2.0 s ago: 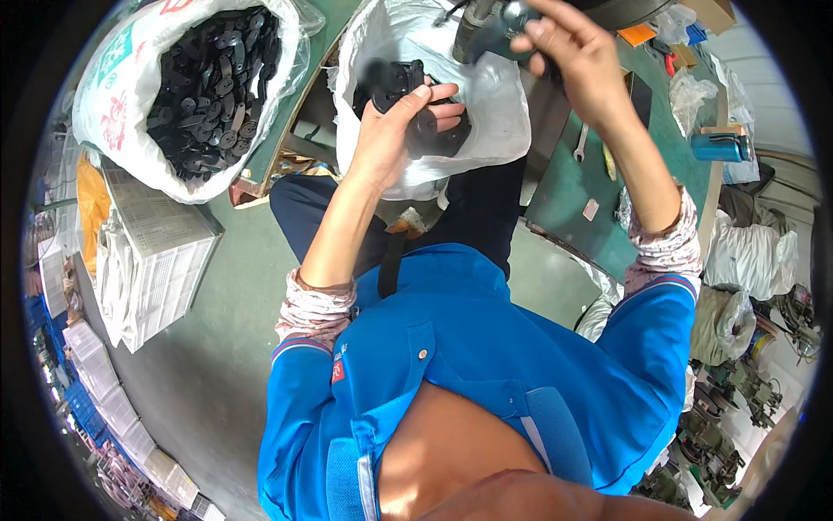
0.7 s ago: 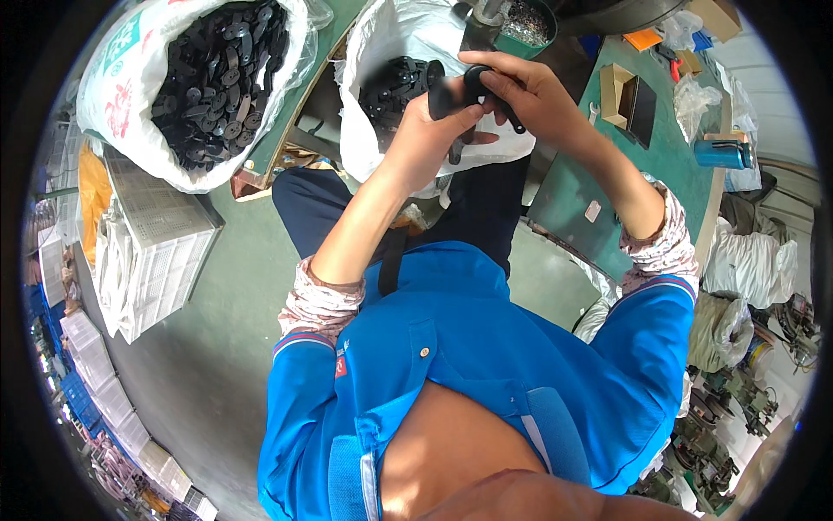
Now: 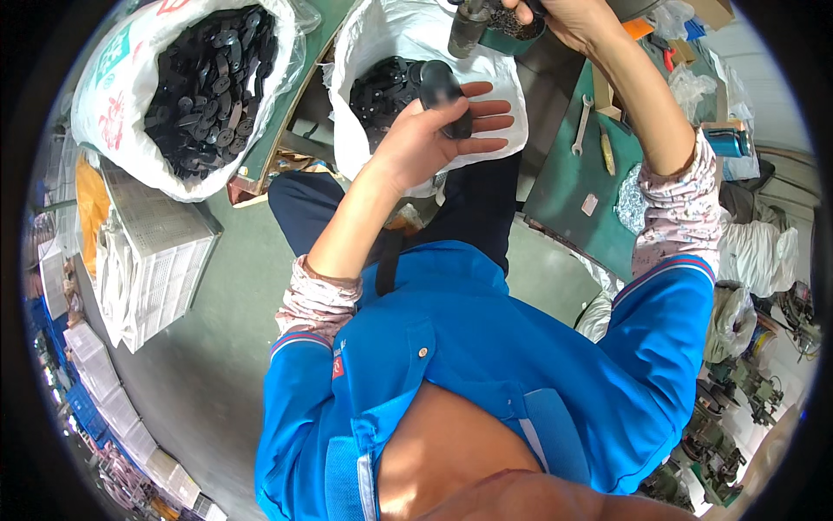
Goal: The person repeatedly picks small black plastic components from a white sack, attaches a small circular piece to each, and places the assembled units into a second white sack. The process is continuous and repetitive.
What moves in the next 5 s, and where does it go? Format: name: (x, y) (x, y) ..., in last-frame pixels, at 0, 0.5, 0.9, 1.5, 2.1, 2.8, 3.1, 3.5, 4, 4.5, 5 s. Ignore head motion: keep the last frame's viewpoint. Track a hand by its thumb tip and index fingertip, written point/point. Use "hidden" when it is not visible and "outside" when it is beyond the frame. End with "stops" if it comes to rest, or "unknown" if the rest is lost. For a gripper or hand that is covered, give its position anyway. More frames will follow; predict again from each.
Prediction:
second handful of black plastic parts: hidden hidden hidden hidden hidden hidden hidden (204, 60) (209, 82) (340, 98) (377, 73)
black plastic hinged arm: (531, 7) (462, 10) hidden hidden hidden hidden hidden hidden hidden hidden hidden
black plastic hinged arm: hidden (473, 55) (469, 69) outside outside hidden hidden hidden hidden hidden hidden
left hand: (467, 100)/(490, 91) (474, 130)/(500, 118) (486, 133)/(509, 121) (447, 116)/(459, 94) (234, 71)/(198, 57) (246, 39)/(237, 8) (238, 50)/(243, 19) (215, 54)/(209, 41) (192, 75)/(198, 63) (346, 92)/(360, 70) (397, 72)/(399, 42)
right hand: outside (485, 65)/(474, 59) (490, 67)/(468, 47) outside outside (436, 198)/(429, 181) (436, 200)/(427, 185) (431, 192)/(421, 181) (420, 189)/(411, 179) (383, 85)/(377, 74) (456, 85)/(440, 95)

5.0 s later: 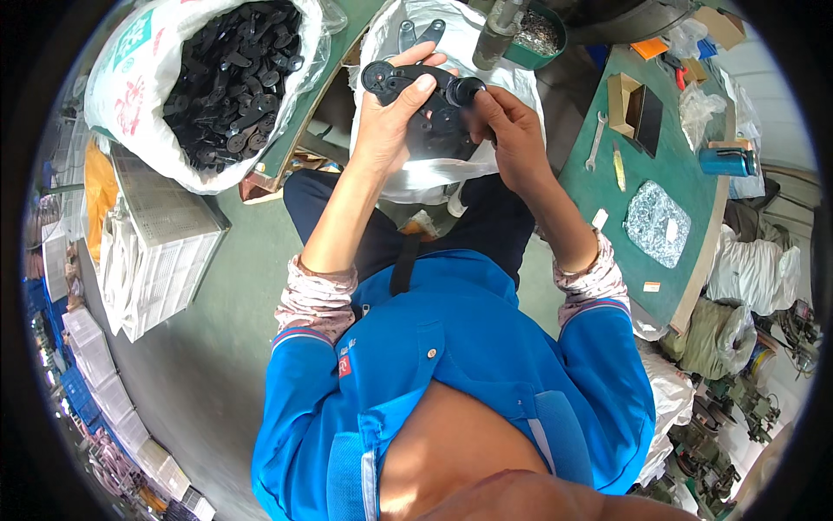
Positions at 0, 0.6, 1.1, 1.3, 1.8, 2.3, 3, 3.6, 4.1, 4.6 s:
second handful of black plastic parts: (406, 78) (417, 85) (437, 137) (431, 134) (432, 126) (443, 122) (437, 118) (441, 117) (465, 153) (448, 152)
black plastic hinged arm: (465, 91) (565, 18) hidden hidden hidden hidden hidden hidden hidden hidden
black plastic hinged arm: hidden hidden (484, 105) (475, 88) (467, 109) (478, 93) (565, 24) (541, 29) hidden hidden
black plastic hinged arm: hidden hidden hidden hidden hidden hidden hidden hidden (485, 119) (558, 25)
left hand: (427, 79)/(428, 49) (431, 91)/(444, 71) (458, 145)/(476, 129) (449, 121)/(461, 106) (450, 125)/(453, 117) (465, 122)/(463, 118) (438, 90)/(450, 89) (442, 83)/(460, 86) (497, 137)/(497, 152) (463, 106)/(476, 112)
right hand: (481, 96)/(465, 104) outside (485, 120)/(469, 91) (501, 101)/(490, 88) (474, 116)/(462, 120) (505, 118)/(488, 87) outside (488, 131)/(471, 99) (497, 108)/(474, 90) outside

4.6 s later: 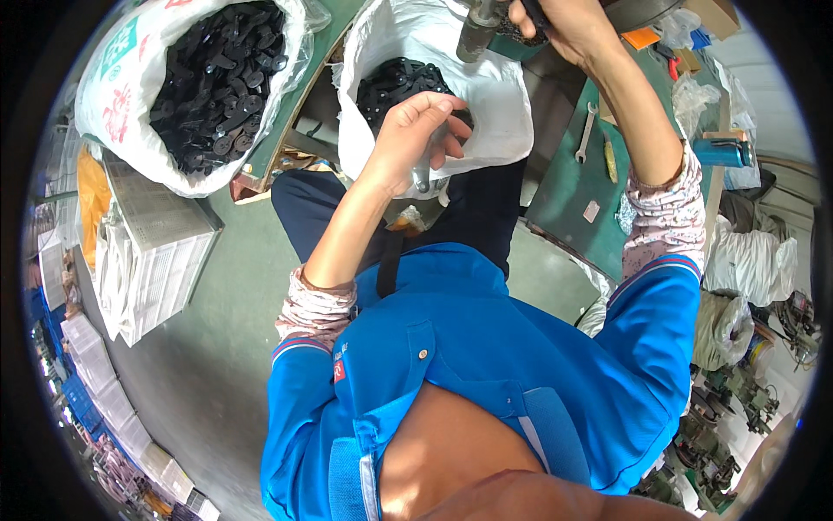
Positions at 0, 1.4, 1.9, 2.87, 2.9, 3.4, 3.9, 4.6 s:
third handful of black plastic parts: hidden hidden hidden (194, 70) (194, 69) (232, 84) (356, 70) (378, 72)
black plastic hinged arm: (534, 16) outside outside outside outside outside hidden hidden
black plastic hinged arm: hidden (414, 181) (410, 181) (423, 185) (425, 183) (437, 158) (407, 119) (415, 102)
left hand: (441, 102)/(456, 108) (226, 166)/(268, 114) (244, 152)/(269, 109) (206, 49)/(191, 34) (205, 48)/(190, 33) (212, 77)/(221, 62) (346, 58)/(337, 40) (378, 65)/(382, 51)
right hand: outside (417, 202)/(412, 199) (414, 202)/(409, 199) (423, 203)/(419, 199) (424, 202)/(419, 197) (433, 168)/(432, 151) (416, 110)/(402, 99) (425, 109)/(420, 111)

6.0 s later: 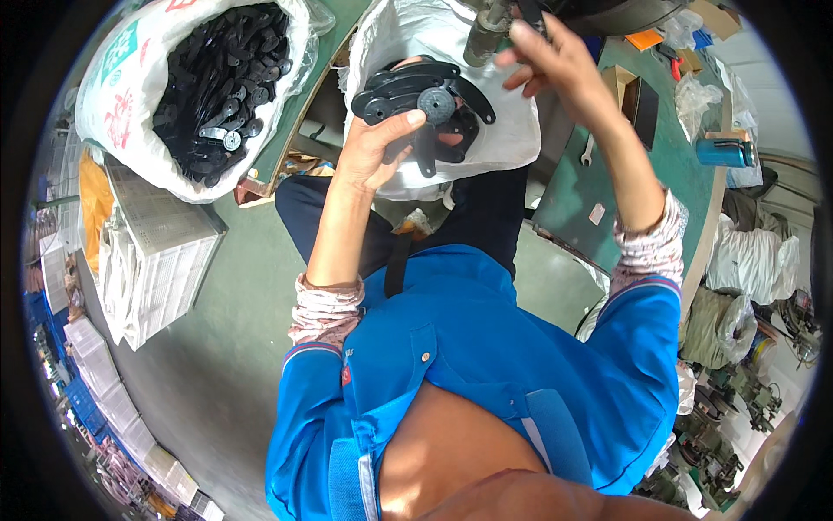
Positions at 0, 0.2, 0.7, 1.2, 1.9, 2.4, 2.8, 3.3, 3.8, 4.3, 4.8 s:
third handful of black plastic parts: (419, 104) (435, 114) (426, 105) (418, 103) (435, 111) (432, 117) (430, 106) (428, 114) (453, 125) (444, 121) (425, 109)
black plastic hinged arm: hidden (498, 122) (488, 102) (518, 15) hidden hidden hidden hidden hidden hidden hidden
black plastic hinged arm: hidden hidden hidden hidden hidden hidden hidden hidden (501, 77) (514, 96) (491, 153)
left hand: (421, 115)/(422, 64) (439, 129)/(449, 82) (451, 118)/(438, 69) (433, 100)/(432, 70) (444, 109)/(451, 84) (412, 93)/(443, 94) (397, 88)/(434, 86) (428, 127)/(441, 89) (449, 136)/(470, 105) (432, 119)/(458, 104) (445, 117)/(444, 96)
right hand: (513, 25)/(496, 19) (492, 90)/(470, 79) (496, 104)/(478, 80) outside (466, 109)/(461, 73) (480, 98)/(483, 73) (452, 143)/(451, 117) (484, 108)/(475, 83) (533, 55)/(496, 48) (499, 93)/(497, 95) (476, 150)/(466, 120)

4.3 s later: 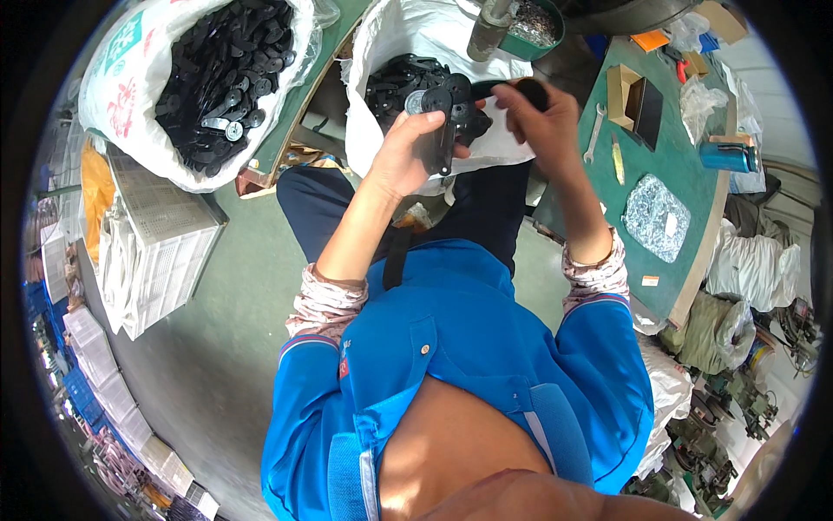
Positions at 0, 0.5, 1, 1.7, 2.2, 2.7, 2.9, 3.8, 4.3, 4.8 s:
third handful of black plastic parts: (446, 115) (428, 102) (427, 95) (436, 96) (457, 115) (469, 133) (463, 127) (463, 130) hidden hidden
black plastic hinged arm: (518, 91) (493, 148) (492, 69) (523, 16) hidden hidden hidden hidden hidden hidden
black plastic hinged arm: hidden hidden hidden hidden (519, 91) (487, 98) (510, 46) hidden hidden hidden
black plastic hinged arm: hidden hidden hidden hidden hidden hidden hidden (508, 80) (494, 54) (515, 3)
black plastic hinged arm: hidden hidden hidden hidden hidden hidden hidden hidden (487, 146) (458, 109)
left hand: (435, 111)/(461, 98) (447, 110)/(447, 90) (452, 103)/(453, 85) (450, 104)/(452, 89) (474, 128)/(479, 118) (489, 143)/(497, 135) (478, 133)/(489, 123) (482, 143)/(488, 131) (480, 139)/(484, 126) (443, 109)/(440, 83)
right hand: (503, 88)/(501, 91) (477, 145)/(469, 114) (510, 67)/(502, 49) (491, 57)/(484, 45) (516, 63)/(485, 63) (496, 91)/(476, 76) (525, 45)/(511, 29) (495, 98)/(483, 85) (513, 58)/(499, 43) (523, 2)/outside

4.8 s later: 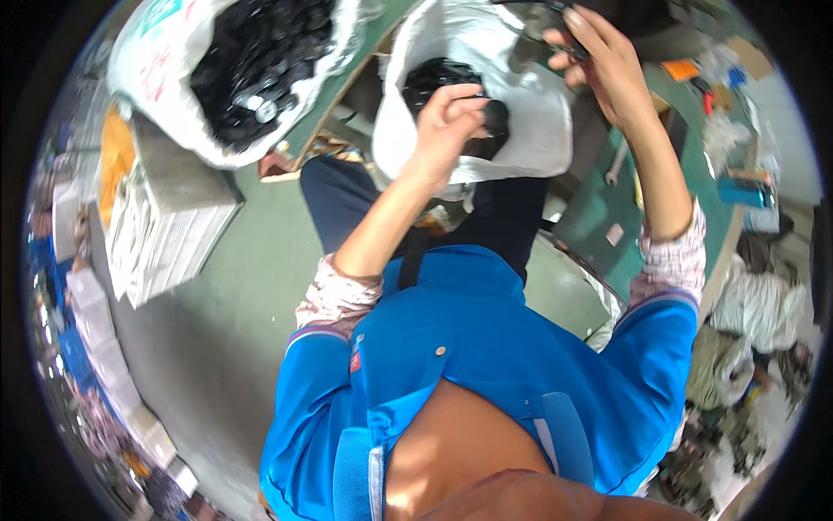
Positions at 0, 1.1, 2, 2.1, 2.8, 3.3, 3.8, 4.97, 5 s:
fourth handful of black plastic parts: hidden hidden hidden hidden hidden (234, 48) (385, 86) (454, 113) (455, 113)
black plastic hinged arm: (560, 21) outside outside outside hidden hidden hidden hidden hidden
black plastic hinged arm: (493, 117) (554, 175) (521, 174) (521, 176) (531, 185) (527, 184) (512, 127) (600, 34) (602, 33)
left hand: (479, 116)/(478, 89) (250, 68)/(255, 28) (270, 51)/(292, 9) (272, 48)/(295, 6) (273, 53)/(297, 28) (247, 48)/(240, 33) (377, 62)/(408, 48) (475, 104)/(483, 92) (478, 104)/(486, 94)
right hand: (568, 21)/(552, 16) (565, 163)/(539, 151) (531, 162)/(504, 153) (532, 163)/(505, 154) (542, 173)/(516, 161) (537, 171)/(512, 161) (517, 127)/(501, 115) outside outside

